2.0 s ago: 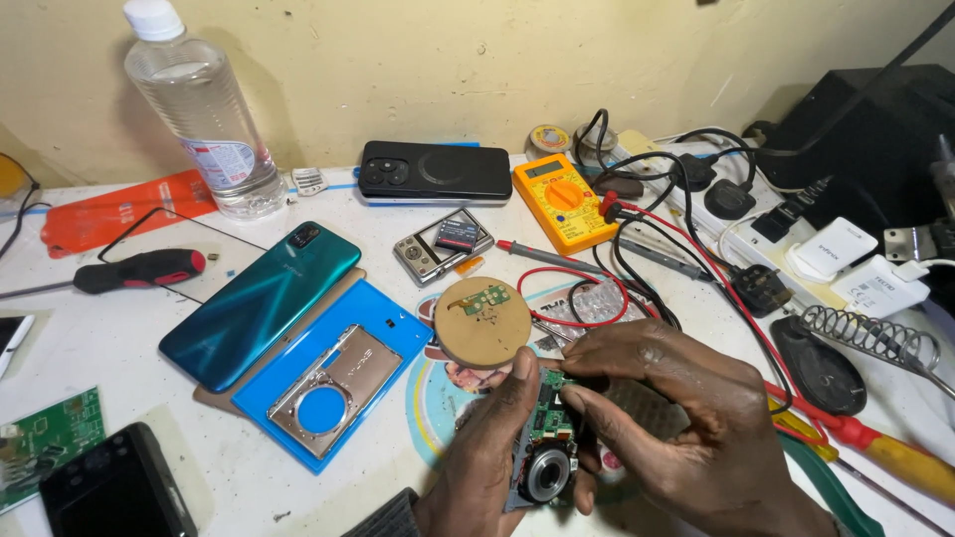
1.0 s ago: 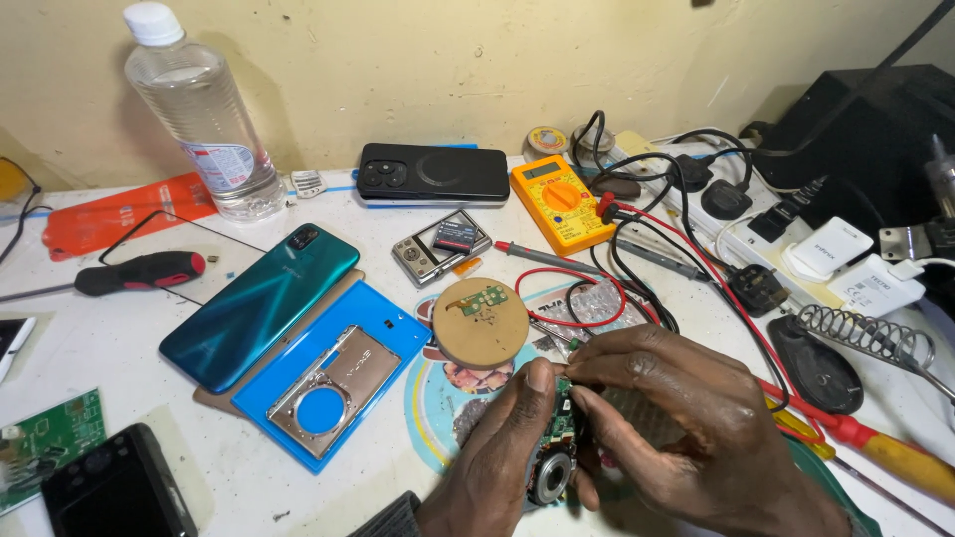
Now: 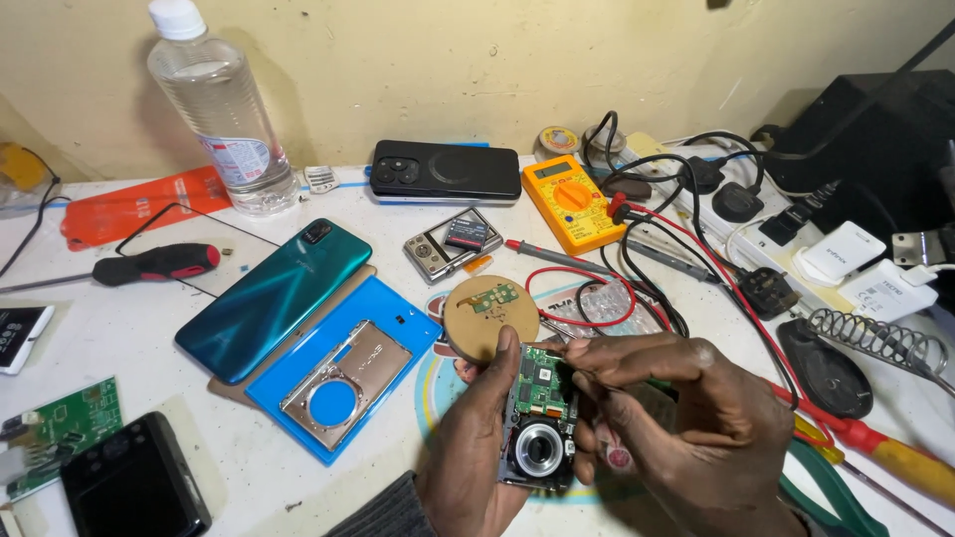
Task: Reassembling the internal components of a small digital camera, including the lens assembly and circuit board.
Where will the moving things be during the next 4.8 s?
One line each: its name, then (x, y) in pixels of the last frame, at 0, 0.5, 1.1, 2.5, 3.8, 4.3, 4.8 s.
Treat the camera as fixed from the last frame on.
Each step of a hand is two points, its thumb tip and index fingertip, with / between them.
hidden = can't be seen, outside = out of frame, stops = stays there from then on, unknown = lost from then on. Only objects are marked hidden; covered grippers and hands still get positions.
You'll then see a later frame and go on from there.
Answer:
opened digital camera body with lens and circuit board: (540, 418) (540, 418) (545, 420) (549, 432) (550, 436) (550, 433) (557, 430)
left hand: (512, 331)/(581, 336) (508, 330)/(554, 318) (515, 334)/(569, 335) (559, 355)/(593, 382) (554, 358)/(582, 395) (555, 355)/(588, 386) (533, 341)/(543, 334)
right hand: (607, 382)/(616, 377) (590, 389)/(599, 400) (586, 376)/(607, 379) (601, 380)/(642, 374) (593, 391)/(635, 383) (625, 364)/(659, 369) (580, 397)/(576, 366)

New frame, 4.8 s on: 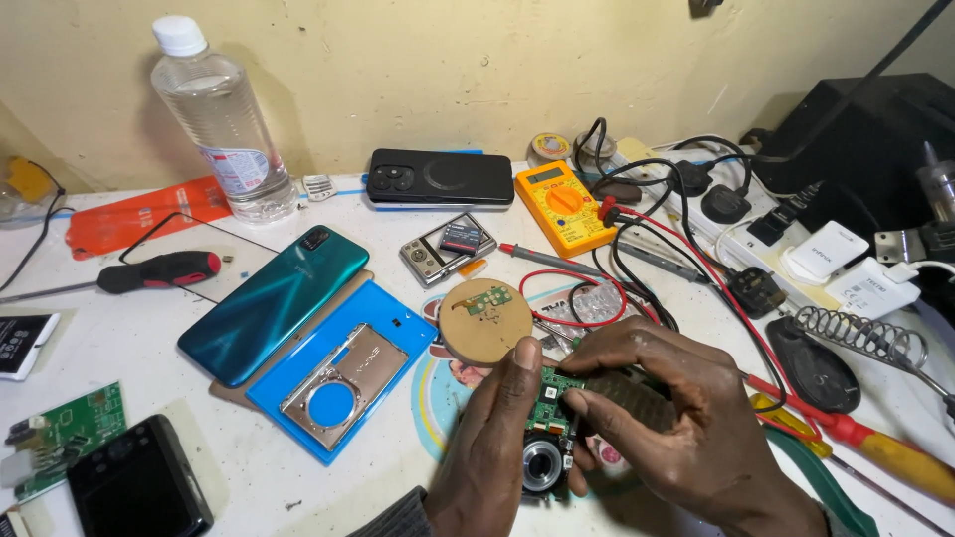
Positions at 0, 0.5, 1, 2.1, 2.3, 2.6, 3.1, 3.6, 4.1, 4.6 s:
opened digital camera body with lens and circuit board: (549, 430) (559, 434) (568, 440) (567, 444) (568, 444) (572, 449) (581, 449) (569, 418) (544, 366) (562, 359)
small LCD screen with orange ribbon cable: hidden hidden hidden hidden hidden hidden hidden hidden (539, 377) (557, 373)
left hand: (525, 343)/(537, 337) (544, 354)/(586, 373) (556, 367)/(577, 425) (564, 368)/(604, 402) (562, 369)/(604, 420) (567, 377)/(605, 431) (578, 382)/(620, 427) (618, 417)/(590, 389) (602, 383)/(545, 314) (545, 330)/(582, 335)
right hand: (569, 396)/(566, 367) (586, 379)/(584, 374) (594, 373)/(595, 381) (585, 392)/(586, 384) (593, 388)/(594, 387) (599, 385)/(598, 392) (597, 384)/(596, 394) (609, 360)/(603, 360) (586, 361)/(585, 344) (612, 344)/(615, 296)

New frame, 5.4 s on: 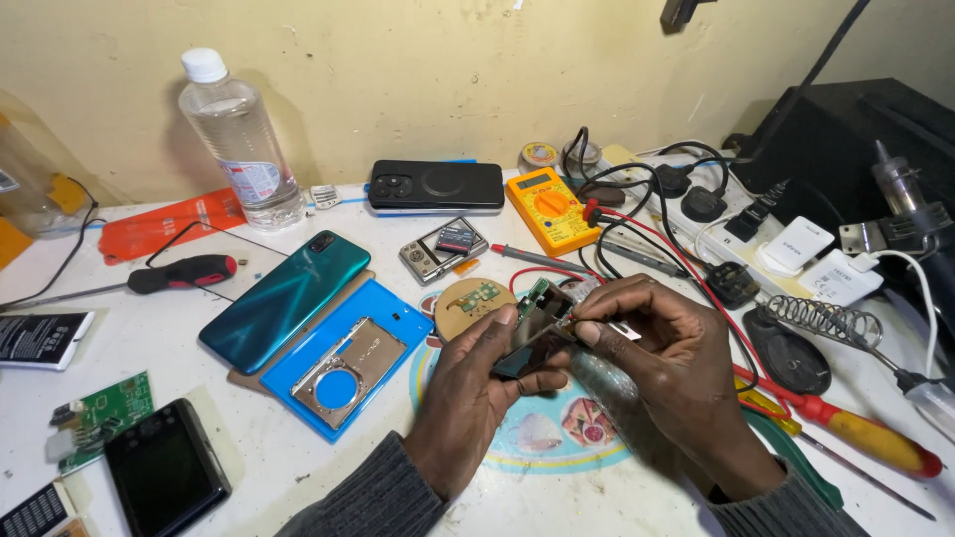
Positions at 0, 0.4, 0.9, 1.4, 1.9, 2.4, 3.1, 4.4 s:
opened digital camera body with lens and circuit board: (533, 322) (527, 317) (518, 316) (513, 319) (514, 334) (558, 366) (507, 392) (512, 302)
small LCD screen with orange ribbon cable: (531, 354) (527, 358) (559, 375) (573, 342) (569, 348) (632, 285) (388, 274) (364, 339)
left hand: (508, 311)/(556, 309) (507, 308)/(552, 299) (537, 330)/(545, 303) (580, 377)/(551, 308) (581, 378)/(522, 287) (572, 383)/(536, 334) (586, 433)/(571, 347) (526, 357)/(496, 271)
right hand: (582, 331)/(587, 316) (573, 350)/(587, 333) (601, 355)/(619, 343) (622, 338)/(622, 286) (589, 375)/(569, 311) (650, 298)/(642, 264) (381, 308)/(378, 261) (568, 326)/(548, 324)

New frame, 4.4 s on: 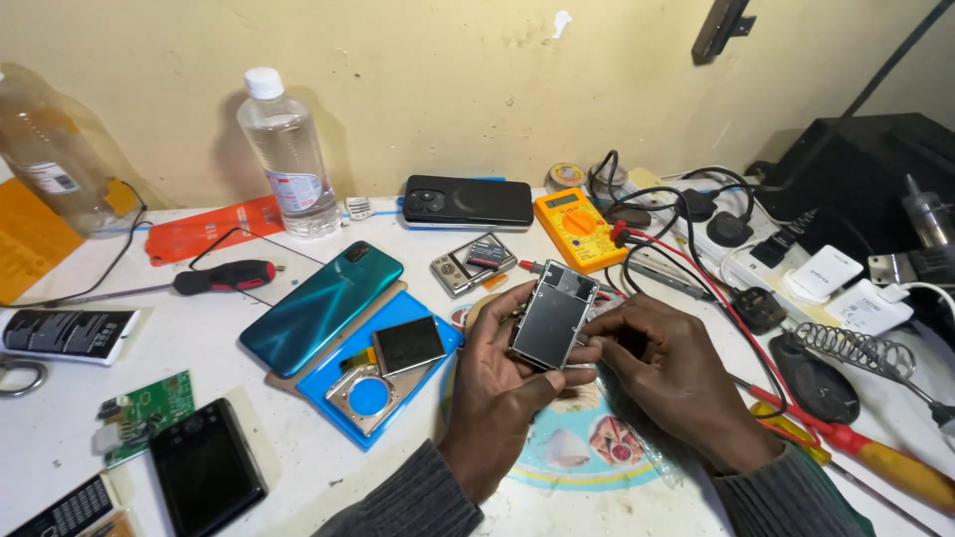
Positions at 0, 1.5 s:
right hand: (602, 341)/(581, 338) (642, 346)/(637, 342)

